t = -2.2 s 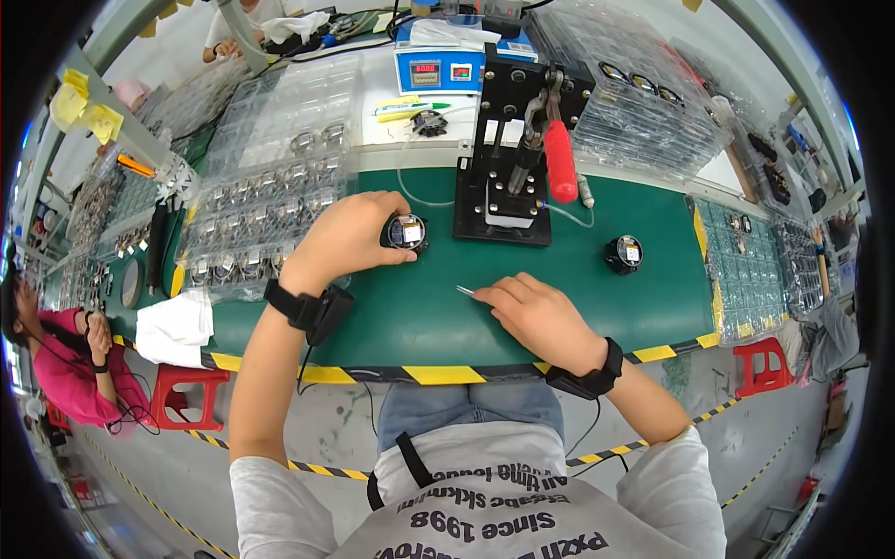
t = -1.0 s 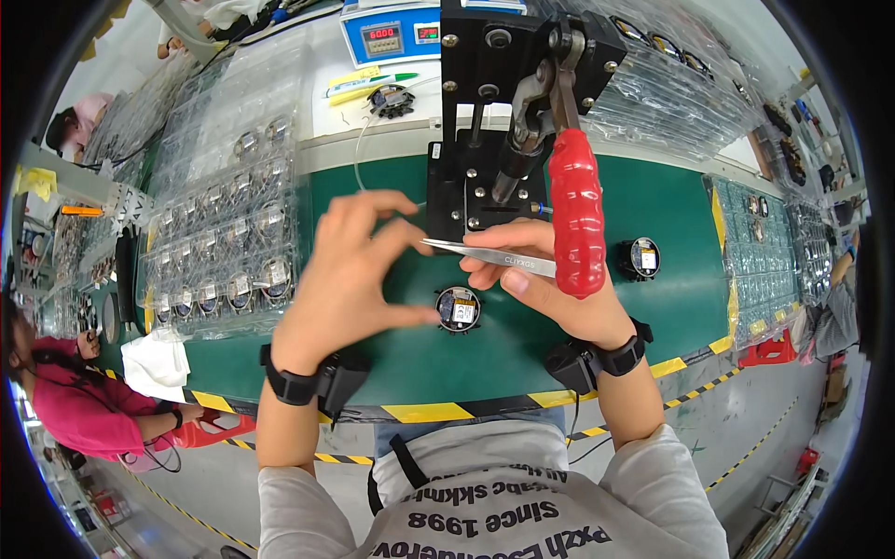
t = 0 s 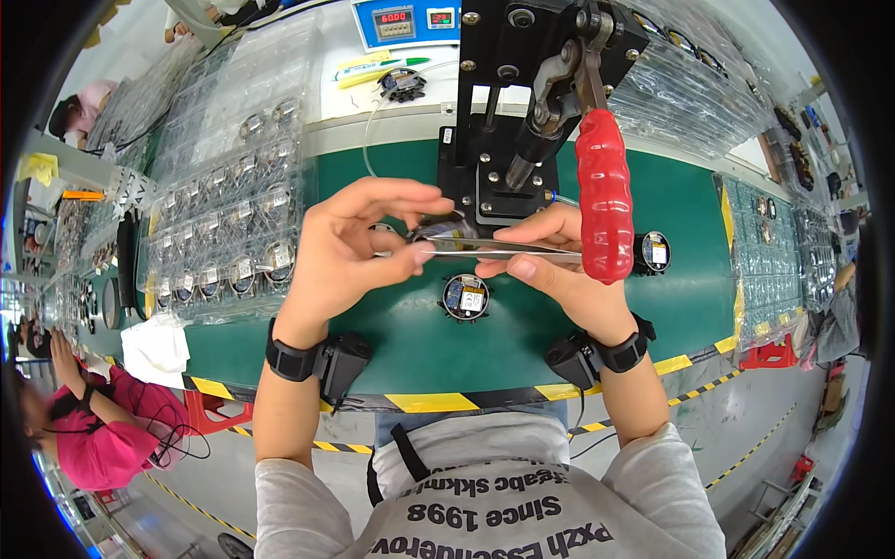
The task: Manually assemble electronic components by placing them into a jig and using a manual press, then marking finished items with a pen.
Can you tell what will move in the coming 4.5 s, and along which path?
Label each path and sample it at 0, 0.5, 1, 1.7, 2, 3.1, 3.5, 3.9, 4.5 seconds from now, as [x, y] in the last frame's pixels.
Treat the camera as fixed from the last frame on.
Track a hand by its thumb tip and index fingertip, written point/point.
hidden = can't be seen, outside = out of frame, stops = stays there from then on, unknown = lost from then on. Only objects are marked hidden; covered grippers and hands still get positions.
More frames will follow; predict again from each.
round black watch case: [442, 235] [449, 234] [452, 236] [466, 238] [463, 229] [474, 227] [468, 221] [473, 227] [461, 218]
metal tweezers: [506, 250] [511, 231] [503, 234] [508, 232] [514, 228] [524, 229] [523, 227] [522, 228] [498, 224]
left hand: [432, 255]/[435, 192] [437, 226]/[445, 202] [440, 233]/[434, 207] [457, 247]/[438, 212] [459, 242]/[452, 191] [451, 233]/[467, 180] [447, 228]/[460, 178] [455, 234]/[464, 180] [450, 223]/[461, 177]
right hand: [512, 262]/[509, 237] [515, 241]/[518, 224] [503, 246]/[518, 229] [510, 239]/[528, 232] [526, 222]/[522, 222] [523, 218]/[521, 208] [523, 217]/[539, 228] [524, 218]/[540, 229] [533, 211]/[531, 213]

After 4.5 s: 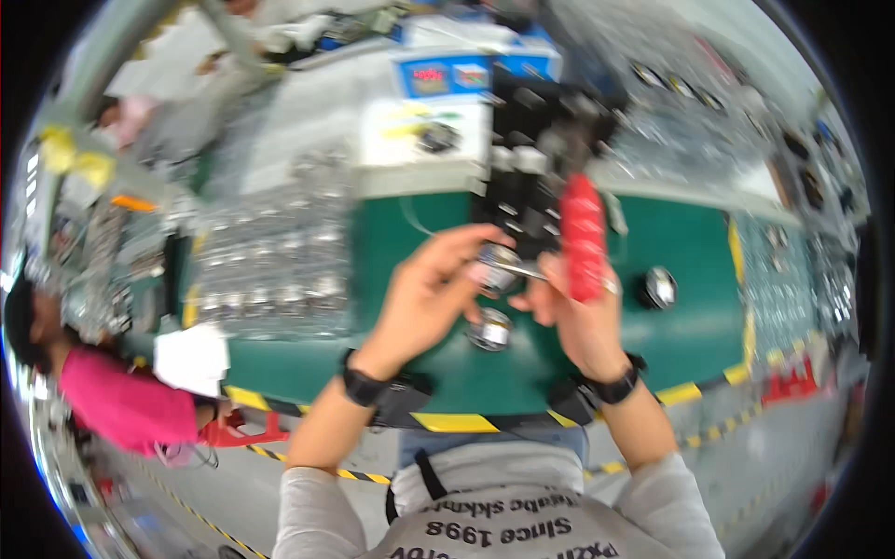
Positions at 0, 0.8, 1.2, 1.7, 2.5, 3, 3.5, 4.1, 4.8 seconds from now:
round black watch case: [495, 267] [489, 262] [500, 272] [504, 271] [513, 286] [512, 281] [511, 287] [471, 277] [518, 289]
metal tweezers: [526, 273] [569, 282] [565, 279] [556, 273] [580, 278] [567, 270] [575, 279] [560, 289] [570, 302]
left hand: [486, 270]/[496, 231] [486, 244]/[501, 228] [496, 253]/[514, 234] [497, 254]/[510, 238] [518, 278]/[527, 262] [517, 283]/[521, 268] [517, 279]/[526, 264] [470, 251]/[482, 243] [510, 328]/[496, 264]
right hand: [555, 262]/[554, 264] [570, 273]/[570, 266] [572, 275]/[574, 265] [574, 280]/[576, 268] [584, 270]/[580, 260] [580, 271]/[573, 263] [567, 267]/[566, 259] [543, 290]/[548, 260] [529, 309]/[528, 273]

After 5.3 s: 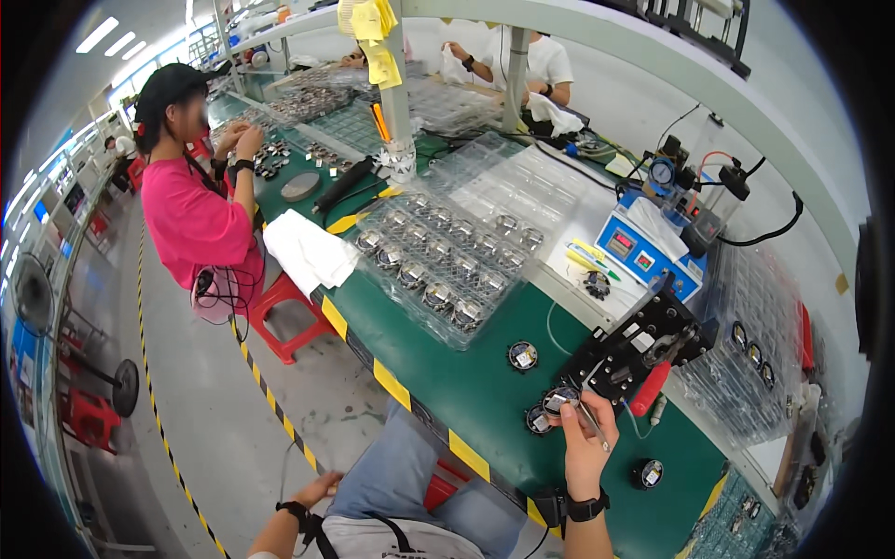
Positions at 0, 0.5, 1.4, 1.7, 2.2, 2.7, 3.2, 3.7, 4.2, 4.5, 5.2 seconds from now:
round black watch case: [561, 401] [585, 390] [574, 391] [561, 403] [576, 398] [578, 401] [563, 373] [561, 373] [558, 377] [560, 375] [563, 390]
metal tweezers: [590, 421] [610, 414] [601, 414] [592, 424] [606, 425] [597, 422] [594, 423] [594, 421] [596, 423] [594, 408] [593, 410]
left hand: [344, 471]/[353, 472] outside [332, 514]/[341, 516] [294, 498]/[303, 503] [560, 392]/[580, 367] [574, 391]/[589, 395] [569, 361]/[586, 365] [564, 363]/[580, 367] [562, 369]/[581, 373] [567, 367]/[585, 369] [561, 390]/[589, 378]
right hand: [569, 410]/[580, 396] [590, 398]/[595, 385] [581, 403]/[592, 386] [569, 410]/[583, 393] [580, 412]/[600, 396] [581, 414]/[597, 403] [584, 411]/[597, 396] [580, 417]/[594, 392] [582, 422]/[597, 407] [587, 416]/[601, 404] [583, 414]/[592, 403]

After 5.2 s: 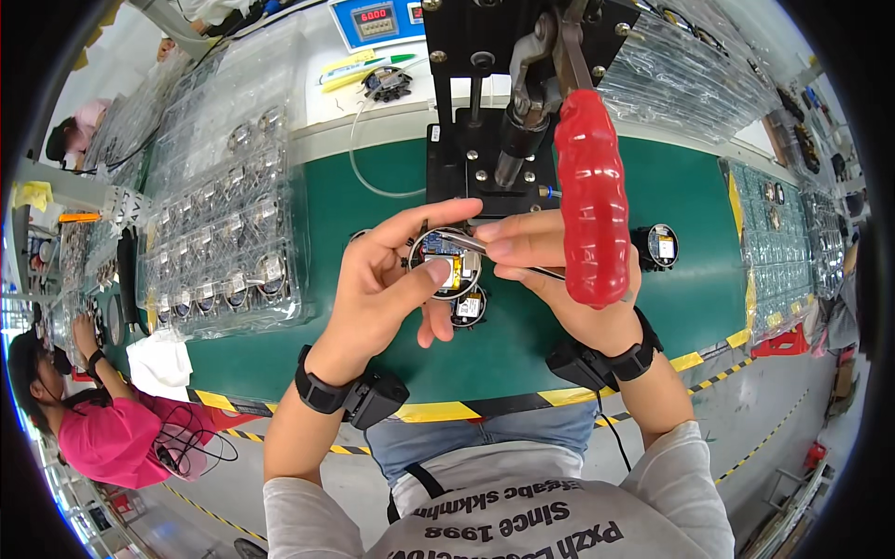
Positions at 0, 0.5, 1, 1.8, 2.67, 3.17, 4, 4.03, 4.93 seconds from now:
round black watch case: [445, 261] [455, 266] [449, 258] [449, 251] [456, 258] [468, 237] [479, 238] [480, 238] [476, 252]
metal tweezers: [510, 259] [536, 245] [527, 246] [531, 243] [527, 240] [518, 239] [526, 226] [527, 226] [544, 222]
left hand: [441, 266]/[466, 211] [451, 268]/[475, 214] [442, 260]/[469, 206] [446, 252]/[465, 206] [451, 246]/[455, 213] [464, 262]/[466, 186] [444, 244]/[464, 180] [447, 247]/[466, 180] [457, 251]/[470, 191]
right hand: [502, 274]/[499, 253] [509, 255]/[512, 237] [512, 251]/[515, 234] [511, 252]/[518, 228] [513, 255]/[519, 230] [517, 258]/[534, 232] [542, 209]/[554, 223] [542, 210]/[554, 226] [558, 220]/[567, 221]

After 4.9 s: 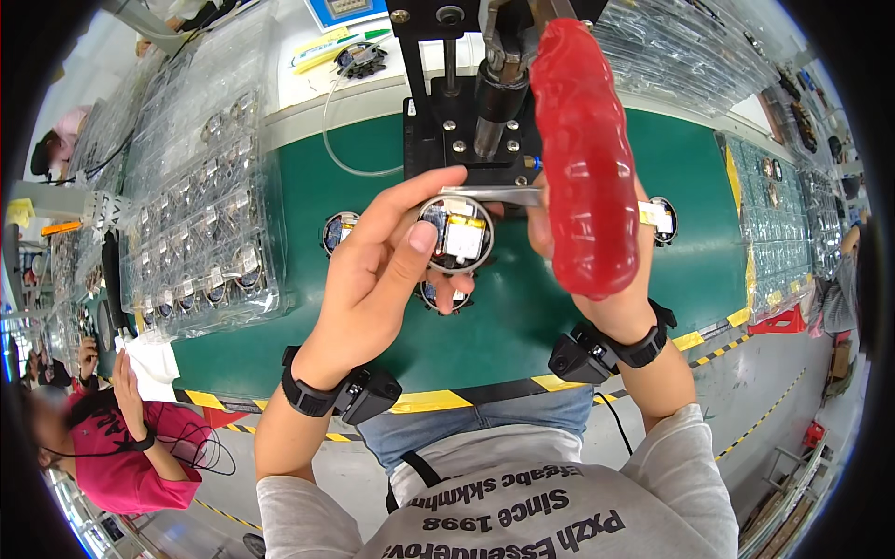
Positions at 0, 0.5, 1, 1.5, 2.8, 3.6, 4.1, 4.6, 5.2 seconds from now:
round black watch case: [454, 232] [429, 259] [437, 271] [447, 273] [446, 289] stops
round black watch case: [340, 232] [340, 232] [340, 232] [340, 232] [355, 218] [425, 231] [429, 236] [448, 226] [453, 229]
metal tweezers: [531, 197] [523, 209] [515, 255] [513, 231] [502, 226] [500, 243] [498, 238] [508, 217] [505, 223]
left hand: [436, 231]/[449, 167] [444, 265]/[462, 200] [452, 280]/[472, 209] [461, 283]/[472, 215] [371, 252]/[345, 190] [439, 246]/[434, 190] [445, 252]/[441, 196] [431, 254]/[435, 185] [437, 243]/[439, 185]
right hand: [546, 194]/[557, 195] [506, 246]/[506, 200] [490, 278]/[483, 245] [486, 244]/[484, 221] [484, 241]/[498, 210] [484, 264]/[514, 236] [496, 235]/[526, 233] [506, 204]/[532, 211] [511, 203]/[541, 213]

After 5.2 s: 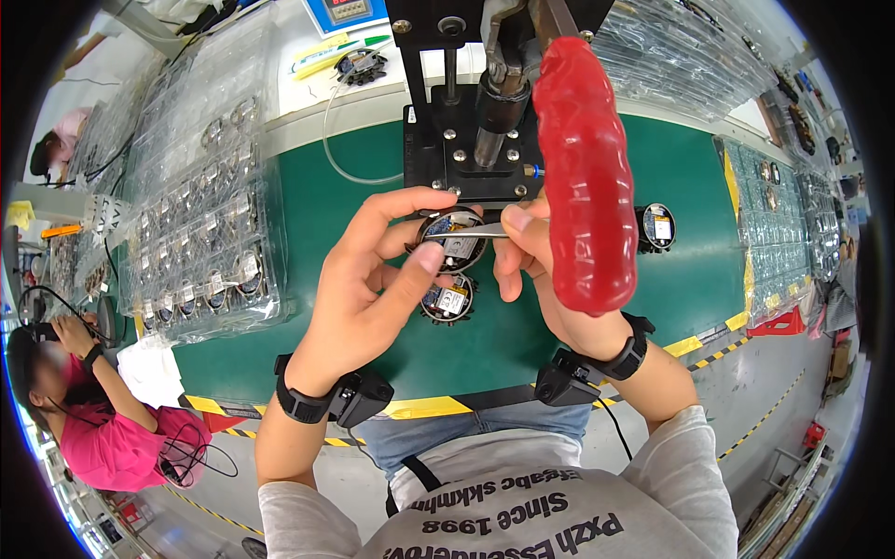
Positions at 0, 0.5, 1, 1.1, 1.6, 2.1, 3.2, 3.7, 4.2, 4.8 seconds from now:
round black watch case: [452, 239] [434, 278] [432, 288] [431, 288] [440, 300] [427, 283] [391, 211] [464, 185] [437, 172] [396, 156]
metal tweezers: [503, 231] [513, 248] [513, 267] [512, 267] [517, 261] [539, 244] hidden hidden hidden [571, 298]
red-handled press lever: [585, 176] [585, 176] [585, 176] [585, 176] [585, 176] [585, 176] hidden outside hidden hidden
left hand: [436, 252]/[438, 193] [430, 278]/[456, 226] [437, 292]/[462, 233] [436, 294]/[462, 237] [446, 303]/[466, 243] [431, 288]/[454, 229] [422, 230]/[393, 178] [487, 216]/[457, 157] [520, 187]/[466, 152] [410, 149]/[429, 124]
right hand: [509, 211]/[539, 221] [492, 261]/[487, 218] [491, 282]/[482, 257] [491, 281]/[482, 257] [484, 277]/[481, 256] [508, 259]/[509, 240] unknown

